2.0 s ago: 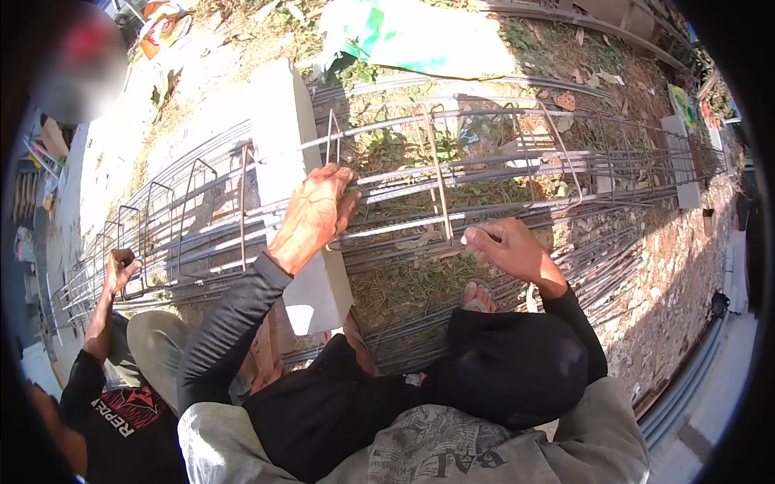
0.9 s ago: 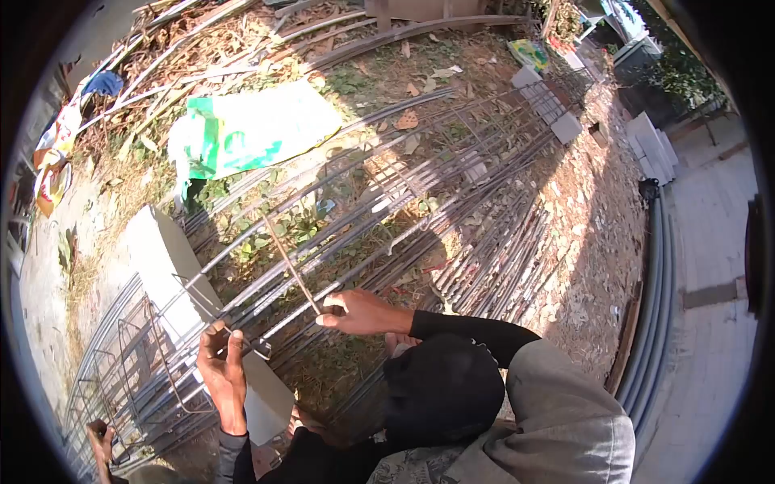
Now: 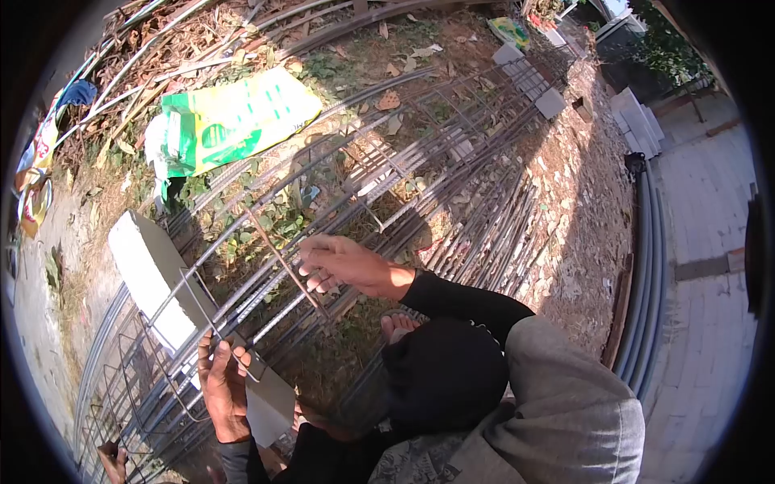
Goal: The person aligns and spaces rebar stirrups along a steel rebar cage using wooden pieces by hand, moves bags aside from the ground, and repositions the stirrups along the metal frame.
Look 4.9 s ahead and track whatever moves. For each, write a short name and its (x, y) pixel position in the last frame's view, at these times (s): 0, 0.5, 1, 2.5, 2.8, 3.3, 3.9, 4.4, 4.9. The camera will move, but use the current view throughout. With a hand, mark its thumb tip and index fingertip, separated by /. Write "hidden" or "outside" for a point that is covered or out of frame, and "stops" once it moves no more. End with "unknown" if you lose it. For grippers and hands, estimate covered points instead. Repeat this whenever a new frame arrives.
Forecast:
thin grey rebar stirrup: (212, 324) (212, 327) (215, 324) (204, 329) (201, 328) (204, 327) (207, 328) (207, 329) (197, 317)
rectangular rebar stirrup: (373, 188) (373, 188) (383, 179) (402, 158) (387, 135) (380, 133) (378, 142) (372, 178) (388, 177)
long ribbed steel rod: (254, 287) (262, 277) (254, 286) (237, 293) (230, 299) (232, 292) (239, 303) (241, 291) (262, 279)
left hand: (222, 345)/(211, 330) (217, 345)/(205, 325) (218, 347)/(205, 328) (208, 344)/(198, 332) (205, 341)/(199, 330) (210, 340)/(201, 327) (212, 342)/(203, 326) (213, 352)/(213, 338) (204, 368)/(194, 348)
right hand: (303, 254)/(298, 254) (306, 239)/(303, 240) (380, 210)/(375, 204) (414, 163)/(403, 154) (423, 155)/(409, 145) (406, 156)/(409, 159) (411, 158)/(410, 153) (344, 198)/(334, 189) (324, 271)/(311, 253)

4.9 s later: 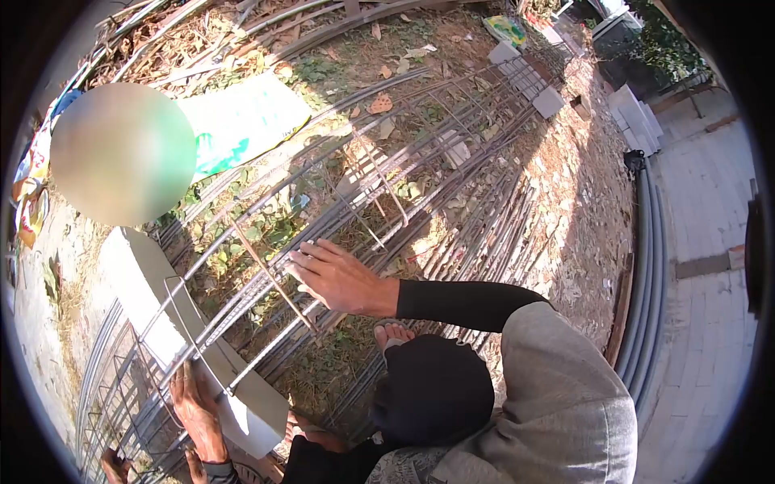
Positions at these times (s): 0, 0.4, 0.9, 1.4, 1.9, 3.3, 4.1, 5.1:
short ribbed steel rod: (269, 348) (269, 348) (269, 348) (269, 348) (269, 348) (269, 348) (233, 359) (238, 370)
long ribbed steel rod: (248, 294) (252, 289) (241, 281) (228, 293) (234, 307) (182, 325) (179, 331) (182, 335)
left hand: (196, 382)/(185, 362) (195, 373)/(183, 357) (178, 362)/(164, 350) (180, 363)/(174, 349) (178, 347)/(173, 337) (204, 375)/(185, 357) (214, 395)/(207, 384) (221, 409)/(206, 400)
right hand: (310, 286)/(296, 267) (301, 300)/(290, 267) (300, 298)/(299, 281) (299, 287)/(292, 256) (299, 286)/(295, 261) (197, 329)/(209, 305) (193, 329)/(197, 308) (195, 331)/(210, 311)

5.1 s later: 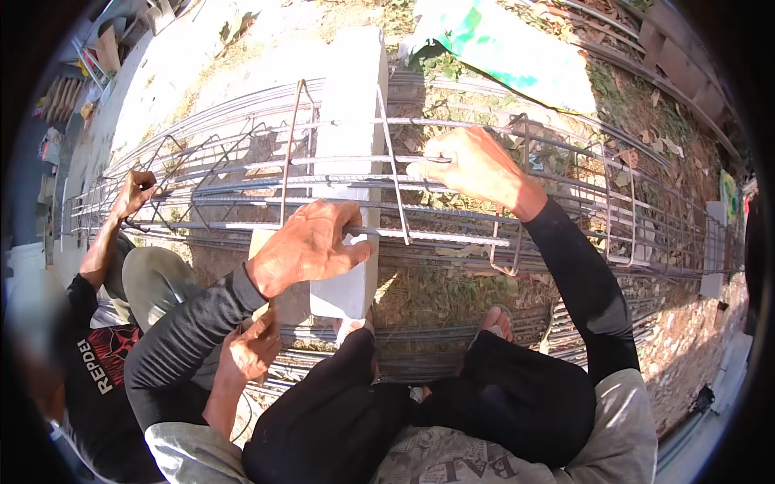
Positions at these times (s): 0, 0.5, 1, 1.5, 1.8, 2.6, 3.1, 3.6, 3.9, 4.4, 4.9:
left hand: (365, 251)/(348, 229) (377, 233)/(344, 237) (355, 253)/(351, 237) (359, 252)/(350, 232) (356, 250)/(350, 230) (276, 121)/(272, 120) (303, 130)/(296, 129) (294, 115)/(286, 116) (290, 116)/(281, 115) (306, 118)/(277, 124) (302, 122)/(277, 126)

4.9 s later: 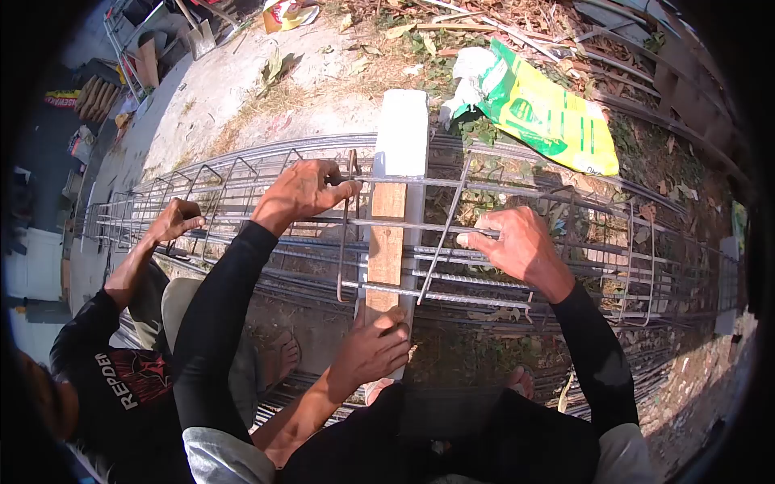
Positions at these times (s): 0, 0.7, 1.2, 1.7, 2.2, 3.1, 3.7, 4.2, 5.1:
short ribbed steel rod: (436, 296) (436, 296) (436, 296) (436, 296) (436, 296) (436, 296) (436, 296) (411, 320) (408, 326)
long ribbed steel rod: (438, 227) (439, 230) (440, 231) (440, 227) (440, 227) (464, 218) (446, 256) (413, 237) (413, 237)
long ribbed steel rod: (442, 183) (442, 180) (443, 180) (440, 181) (440, 179) (463, 172) (445, 185) (445, 185) (435, 193)
left hand: (360, 187)/(331, 186) (351, 191)/(331, 179) (346, 190)/(329, 176) (345, 186)/(332, 179) (348, 179)/(333, 173) (360, 185)/(344, 166) (408, 336)/(392, 304) (406, 347)/(375, 304) (389, 326)/(374, 316)
right hand: (465, 238)/(486, 235) (466, 239)/(488, 238) (467, 239)/(486, 231) (466, 239)/(486, 236) (471, 237)/(481, 232) (468, 247)/(478, 229) (462, 255)/(478, 232) (425, 120)/(430, 116) (393, 192)/(426, 202)

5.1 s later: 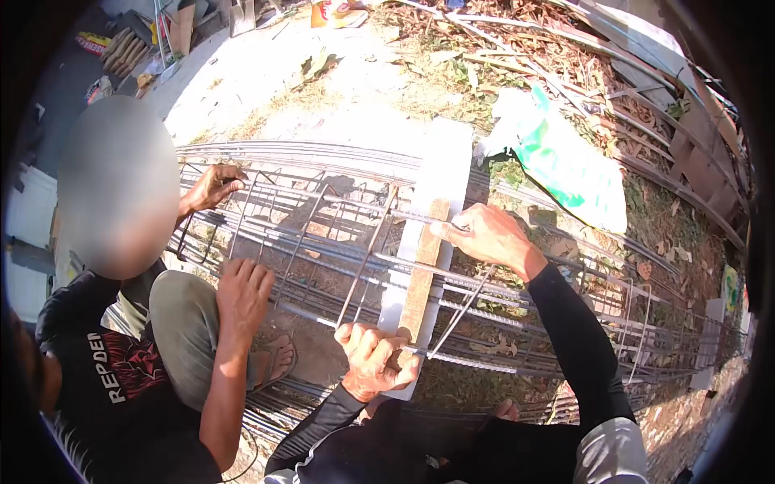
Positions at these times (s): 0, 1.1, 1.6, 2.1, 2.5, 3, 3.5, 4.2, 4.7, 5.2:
thin grey rebar stirrup: (463, 309) (463, 309) (463, 309) (463, 309) (463, 309) (472, 292) (503, 292) (513, 287) stops
short ribbed steel rod: (424, 352) (406, 349) (433, 353) (439, 352) (438, 352) (426, 347) (432, 350) (421, 354) (418, 357) (413, 357)
long ribbed steel rod: (466, 230) (451, 214) (470, 215) (474, 228) (467, 222) (481, 228) stops
left hand: (416, 353)/(402, 342) (406, 355)/(403, 339) (416, 360)/(412, 333) (408, 351)/(414, 338) (403, 353)/(400, 331) (414, 386)/(411, 329) (401, 381)/(417, 334) (403, 380)/(417, 344) (394, 381)/(414, 349) (383, 375)/(404, 346)
right hand: (441, 226)/(465, 240) (440, 221)/(443, 198) (438, 222)/(451, 197) (441, 223)/(459, 217) (442, 220)/(451, 206) (441, 329)/(446, 305) (454, 367)/(461, 345) (446, 369)/(439, 343) (448, 371)/(435, 344) (468, 378)/(465, 325)

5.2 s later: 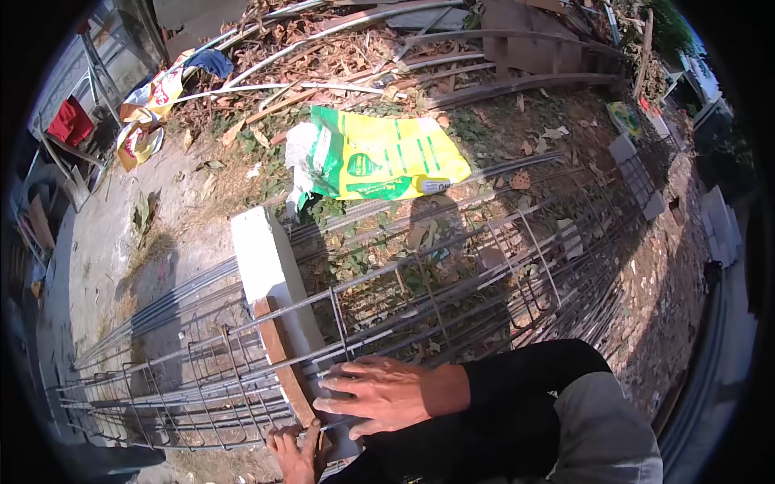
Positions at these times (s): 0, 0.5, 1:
short ribbed steel rod: (327, 426) (342, 422) hidden
left hand: (324, 446)/(315, 422) (308, 475)/(292, 443) unknown
right hand: (358, 429)/(321, 397) (517, 463)/(513, 404) unknown

